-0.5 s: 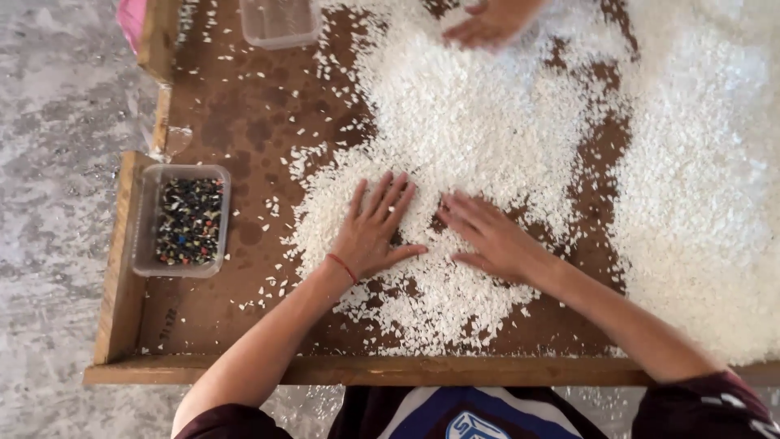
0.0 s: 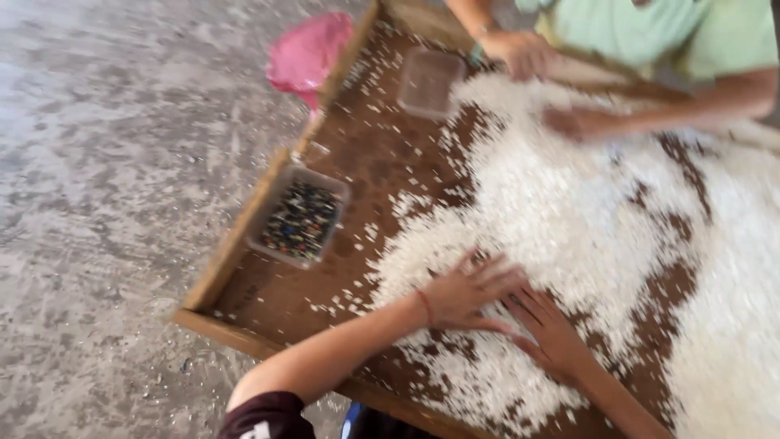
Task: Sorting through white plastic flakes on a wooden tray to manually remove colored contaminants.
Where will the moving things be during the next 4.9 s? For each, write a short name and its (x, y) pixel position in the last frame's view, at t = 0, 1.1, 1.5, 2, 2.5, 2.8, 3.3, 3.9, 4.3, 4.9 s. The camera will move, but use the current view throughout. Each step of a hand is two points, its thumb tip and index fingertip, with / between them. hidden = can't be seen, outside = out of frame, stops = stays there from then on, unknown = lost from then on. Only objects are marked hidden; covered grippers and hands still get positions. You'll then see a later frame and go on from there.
pile of white plastic flakes: (481, 317) (493, 323) (498, 322) stops
left hand: (509, 336)/(532, 277) (475, 364)/(510, 314) (508, 340)/(533, 279) (542, 358)/(558, 318) (523, 335)/(541, 290) (520, 332)/(536, 288) (516, 332)/(532, 289) (513, 334)/(528, 293) stops
right hand: (512, 337)/(506, 296) (508, 343)/(508, 293) (528, 350)/(529, 294) (579, 353)/(569, 324) (584, 295)/(581, 280) (578, 284)/(579, 276) (577, 283)/(579, 278) (603, 286)/(597, 280) (576, 286)/(578, 277) (583, 285)/(578, 278)

